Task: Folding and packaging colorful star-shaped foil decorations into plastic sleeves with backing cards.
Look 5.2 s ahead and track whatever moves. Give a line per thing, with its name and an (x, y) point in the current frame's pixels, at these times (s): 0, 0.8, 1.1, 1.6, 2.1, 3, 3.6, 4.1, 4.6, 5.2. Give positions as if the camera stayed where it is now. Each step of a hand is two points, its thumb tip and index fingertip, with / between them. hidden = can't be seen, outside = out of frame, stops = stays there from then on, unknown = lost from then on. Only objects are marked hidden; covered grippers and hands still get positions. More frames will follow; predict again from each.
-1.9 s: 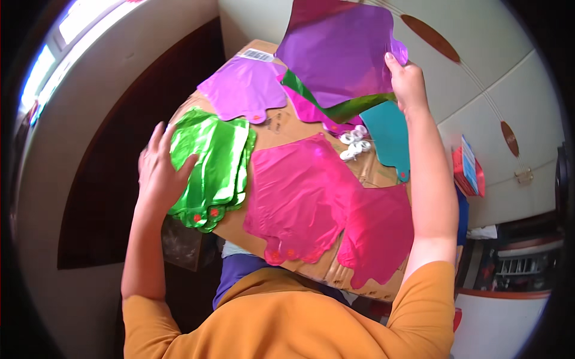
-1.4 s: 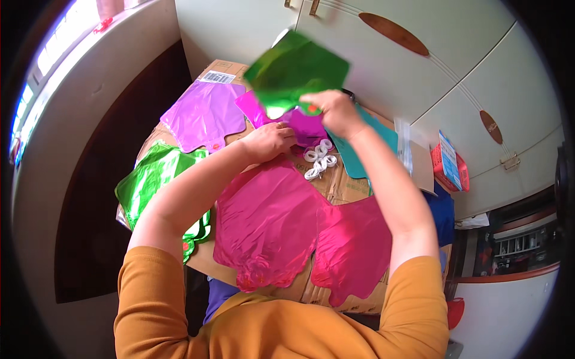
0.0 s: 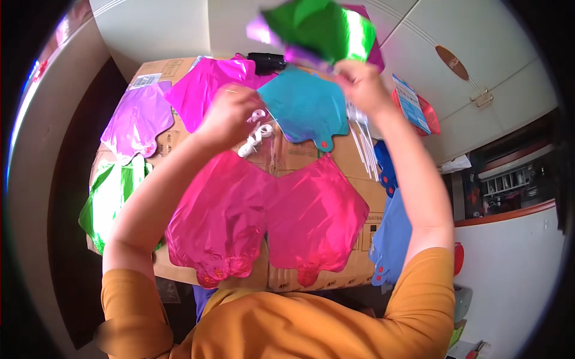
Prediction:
stack of multicolored star foil balloons: (319, 34) (310, 94) (314, 93) (308, 94) (421, 55) (409, 142) (414, 143) (412, 134) (489, 164) (416, 228)
left hand: (260, 118)/(263, 108) (315, 129)/(314, 125) (318, 126)/(316, 122) (323, 133)/(327, 128) (315, 133)/(308, 113) (384, 168)/(384, 167) (400, 172)/(405, 170) (381, 172)/(383, 157) (382, 167)/(383, 155) (371, 262)/(381, 262)
right hand: (331, 72)/(335, 68) (328, 128)/(322, 120) (330, 126)/(323, 117) (328, 115)/(327, 107) (464, 48)/(463, 55) (402, 172)/(403, 167) (409, 175)/(406, 164) (425, 155)/(429, 157) (504, 171)/(502, 170) (420, 256)/(426, 248)

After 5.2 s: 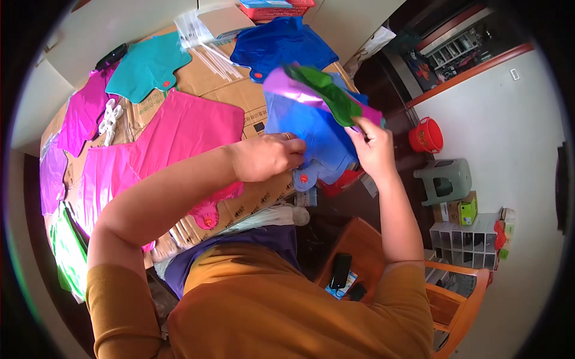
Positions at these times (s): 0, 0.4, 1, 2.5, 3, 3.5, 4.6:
stack of multicolored star foil balloons: (322, 101) (308, 106) (323, 101) (167, 161) (165, 165) (185, 207) (190, 200)
left hand: (285, 167)/(301, 160) (298, 157)/(295, 154) (304, 148)/(302, 124) (217, 258)/(223, 252) (198, 253)/(227, 237) (229, 253)/(236, 238) (233, 255)/(243, 241)
right hand: (349, 131)/(351, 117) (327, 146)/(326, 135) (341, 128)/(343, 125) (208, 196)/(192, 169) (200, 199)/(210, 177) (244, 264)/(224, 236) (211, 151)/(217, 138)

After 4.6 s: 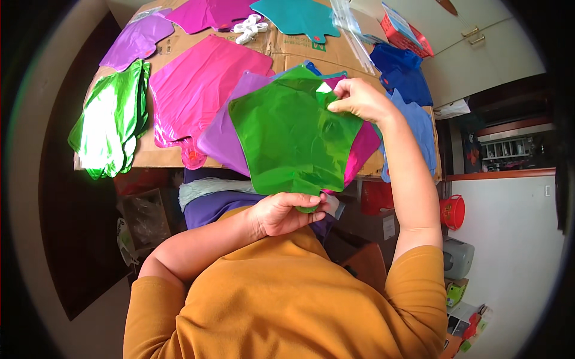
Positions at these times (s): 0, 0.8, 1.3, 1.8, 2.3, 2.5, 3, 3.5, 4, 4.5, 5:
stack of multicolored star foil balloons: (295, 133) (289, 133) (303, 121) (326, 134) (317, 134) (317, 135) (297, 127) (296, 128) (293, 123) (306, 135) (306, 124)
left hand: (315, 199)/(326, 192) (315, 196)/(320, 196) (316, 195)/(322, 189) (319, 194)/(331, 188) (313, 180)/(320, 182) (311, 183)/(319, 185) (304, 183)/(312, 187) (306, 184)/(315, 189) (295, 167)/(308, 175) (308, 196)/(320, 190) (288, 174)/(316, 179)
right hand: (331, 108)/(340, 103) (319, 111)/(331, 87) (343, 103)/(336, 87) (361, 126)/(357, 118) (347, 126)/(362, 128) (377, 107)/(377, 120) (362, 108)/(364, 102) (329, 97)/(338, 93) (352, 86)/(346, 103) (345, 111)/(332, 104) (345, 97)/(332, 92)

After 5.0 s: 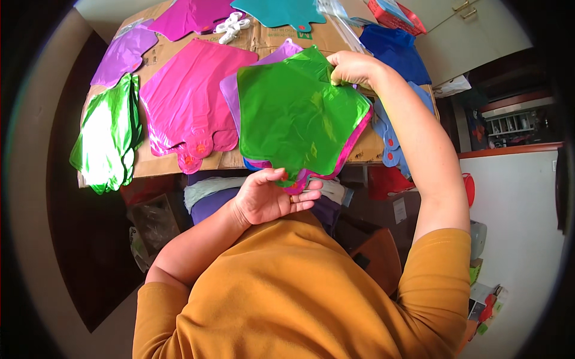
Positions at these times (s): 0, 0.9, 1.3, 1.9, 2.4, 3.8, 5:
stack of multicolored star foil balloons: (299, 115) (293, 129) (298, 128) (303, 126) (314, 120) stops
left hand: (283, 168)/(313, 170) (322, 181)/(331, 190) (322, 176)/(332, 183) (326, 174)/(331, 179) (322, 166)/(327, 170) (300, 166)/(324, 166) (322, 172)/(325, 177)
right hand: (337, 83)/(324, 79) (258, 53)/(298, 54) (286, 61)/(298, 56) (304, 59)/(308, 60) (321, 69)/(313, 63) (321, 65)/(312, 58) (301, 61)/(301, 57)

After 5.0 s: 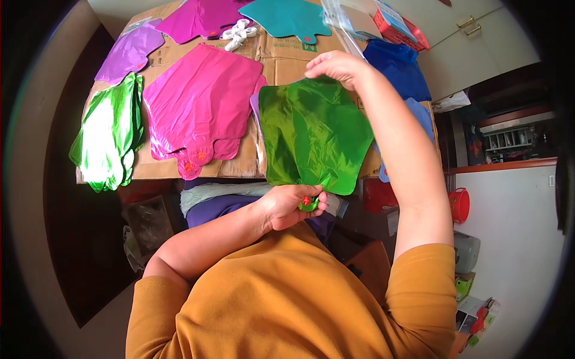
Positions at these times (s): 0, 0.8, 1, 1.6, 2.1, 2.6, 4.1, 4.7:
stack of multicolored star foil balloons: (314, 135) (312, 136) (314, 134) (313, 135) (316, 135) (319, 131) (328, 134) (332, 135)
left hand: (319, 185)/(322, 190) (320, 183)/(324, 188) (323, 184)/(324, 188) (327, 182)/(329, 185) (327, 178)/(331, 182) (328, 177)/(329, 185) (323, 177)/(321, 183) (322, 178)/(321, 183)
right hand: (305, 73)/(305, 70) (320, 81)/(311, 74) (318, 77)/(313, 75) (316, 71)/(316, 73) (324, 80)/(312, 74) (317, 65)/(308, 58) (301, 128)/(299, 122) (318, 135)/(315, 128)

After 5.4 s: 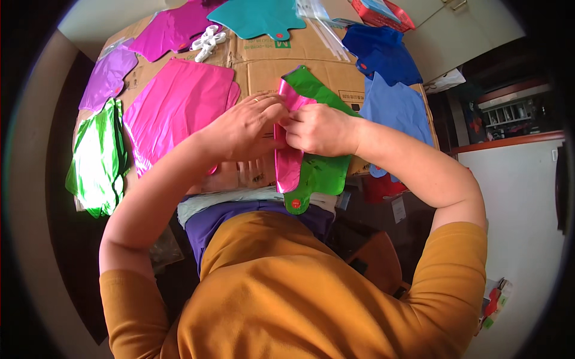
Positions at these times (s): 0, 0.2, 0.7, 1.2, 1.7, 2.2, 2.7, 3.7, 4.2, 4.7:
stack of multicolored star foil balloons: (312, 141) (312, 139) (312, 130) (313, 127) (313, 124) (311, 123) (312, 124) (298, 122) stops
left hand: (278, 139)/(283, 113) (279, 152)/(290, 105) (281, 155)/(288, 99) (284, 150)/(289, 97) (283, 150)/(290, 95) (287, 150)/(293, 93) (287, 151)/(294, 94) (286, 147)/(294, 82) (288, 149)/(292, 90) (288, 150)/(296, 94)
right hand: (303, 144)/(299, 136) (316, 148)/(315, 138) (346, 155)/(338, 170) (335, 112)/(336, 111) (337, 99)/(334, 97) (338, 109)/(346, 111) (338, 107)/(343, 109) (287, 133)/(293, 106) (313, 102)/(309, 87) unknown

